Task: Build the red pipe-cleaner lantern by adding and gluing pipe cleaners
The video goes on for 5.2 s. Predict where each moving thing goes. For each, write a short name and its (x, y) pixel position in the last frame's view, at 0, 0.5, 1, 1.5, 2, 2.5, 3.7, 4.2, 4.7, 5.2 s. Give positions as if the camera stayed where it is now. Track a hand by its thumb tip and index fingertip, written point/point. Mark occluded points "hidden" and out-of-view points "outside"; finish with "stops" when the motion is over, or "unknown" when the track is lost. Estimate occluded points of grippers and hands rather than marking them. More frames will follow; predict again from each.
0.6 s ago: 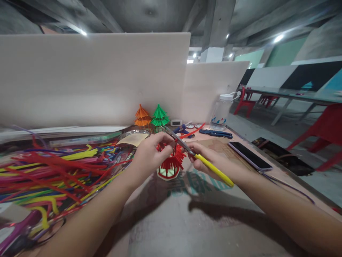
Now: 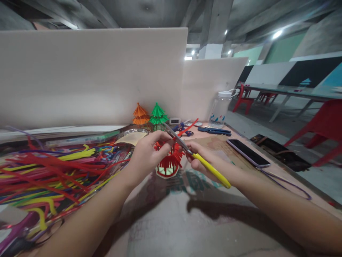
scissors with yellow and red handles: (196, 156) (202, 147) (198, 161) stops
blue hot glue gun: (181, 128) (181, 128) (181, 128) (180, 127) (189, 118) (194, 118) (185, 129) (187, 130) (188, 131) (190, 132)
long red pipe cleaner: (185, 130) (171, 132) stops
left hand: (168, 142)/(172, 144) (150, 127)/(152, 124) (147, 127)/(151, 127) (164, 155)/(162, 136) (168, 157)/(167, 147) (170, 155)/(163, 148) stops
right hand: (186, 164)/(178, 153) (194, 151)/(198, 147) (196, 154)/(196, 152) (180, 134)/(183, 128) (186, 124)/(187, 126) (192, 126)/(191, 126) (188, 144)/(197, 143) (188, 143)/(197, 142) (188, 143)/(198, 143) (191, 145)/(194, 143)

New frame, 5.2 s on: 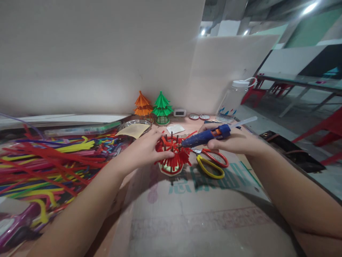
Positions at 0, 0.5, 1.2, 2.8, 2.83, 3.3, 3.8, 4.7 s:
blue hot glue gun: (208, 136) (213, 130) (213, 132) (208, 119) (206, 119) (186, 122) (186, 125) (186, 125)
short red pipe-cleaner piece: (163, 132) (163, 131) (163, 131) hidden hidden hidden (161, 128) (171, 134)
left hand: (176, 154)/(170, 144) (171, 149)/(170, 140) (170, 150)/(168, 143) (158, 134)/(160, 131) (155, 131)/(158, 129) (154, 127)/(155, 125) (157, 129)/(158, 129) (165, 137)/(163, 139)
right hand: (202, 147)/(204, 142) (210, 135)/(213, 146) (207, 141)/(208, 138) (200, 123)/(199, 125) (199, 123)/(199, 125) (182, 126)/(184, 125) (201, 125)/(202, 127) (203, 121)/(210, 131)

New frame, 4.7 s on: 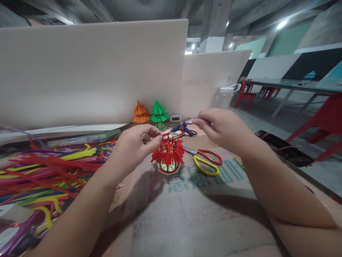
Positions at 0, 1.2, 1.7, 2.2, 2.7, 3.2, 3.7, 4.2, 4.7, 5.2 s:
short red pipe-cleaner piece: (166, 134) (169, 141) (167, 142) (167, 143) (167, 143) hidden hidden hidden hidden hidden
left hand: (160, 137)/(160, 139) (166, 141)/(165, 144) (168, 150)/(168, 141) (171, 149)/(169, 147) (170, 149)/(170, 146) (169, 149)/(165, 150) (170, 146)/(171, 140) (168, 143)/(170, 139) (169, 143)/(170, 142) (169, 143)/(170, 142)
right hand: (192, 121)/(199, 130) (171, 139)/(171, 141) (173, 136)/(172, 141) (171, 139)/(171, 142) (171, 138)/(171, 142) (178, 147)/(178, 152) (174, 149)/(179, 157) (175, 147)/(171, 141) (173, 148)/(173, 148) (173, 149)/(172, 149)

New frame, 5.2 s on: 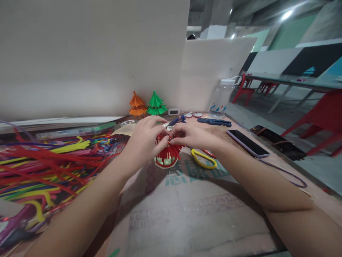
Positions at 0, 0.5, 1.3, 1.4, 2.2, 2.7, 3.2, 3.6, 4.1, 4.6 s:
left hand: (167, 136)/(168, 135) (167, 137)/(168, 137) (150, 155)/(151, 132) (148, 161)/(151, 138) (169, 161)/(168, 147) (165, 158)/(165, 147) stops
right hand: (170, 143)/(170, 142) (170, 143)/(169, 142) (185, 131)/(184, 129) (186, 140)/(182, 136) (193, 123)/(188, 124) (181, 131)/(169, 132) (180, 133)/(166, 134) (179, 134)/(167, 136) stops

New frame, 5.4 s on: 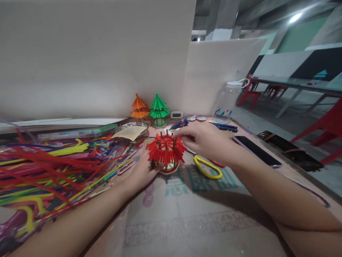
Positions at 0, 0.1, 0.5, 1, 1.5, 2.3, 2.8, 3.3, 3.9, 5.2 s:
left hand: (163, 162)/(165, 155) (162, 162)/(164, 155) (162, 162)/(165, 153) (163, 162)/(165, 154) (164, 162)/(165, 155) (148, 159)/(155, 152) (157, 125)/(161, 124) (164, 136)/(168, 134) (165, 139)/(167, 139) (161, 145)/(163, 125)
right hand: (184, 137)/(172, 139) (184, 137)/(172, 140) (184, 137)/(172, 139) (180, 139)/(172, 137) (179, 141)/(171, 137) (173, 142)/(169, 135) (169, 147)/(166, 142) (169, 146)/(168, 145) (169, 145)/(169, 147) (178, 139)/(173, 135)

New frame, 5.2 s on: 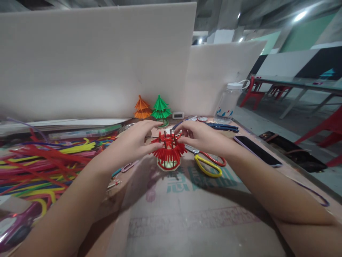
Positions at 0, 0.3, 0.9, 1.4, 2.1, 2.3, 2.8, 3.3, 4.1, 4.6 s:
red pipe-cleaner lantern: (169, 151) (169, 152) (170, 154) (168, 154) (167, 148) (167, 148) (165, 146) (164, 143) stops
long red pipe cleaner: hidden hidden hidden hidden hidden hidden hidden (182, 156) (174, 166) (174, 167)
left hand: (163, 144)/(165, 126) (163, 144)/(161, 123) (159, 149)/(157, 120) (159, 167)/(166, 145) (161, 157)/(165, 152) (162, 157)/(165, 149) (160, 154)/(163, 145) (160, 153)/(161, 145) (173, 173)/(174, 166) (173, 172)/(172, 171)
right hand: (179, 139)/(174, 135) (193, 116)/(193, 120) (207, 106)/(205, 112) (190, 126)/(196, 136) (187, 150)/(186, 145) (188, 151)/(184, 141) (193, 144)/(188, 138) (181, 150)/(181, 151) (176, 167)/(176, 166) (172, 170)/(172, 167)

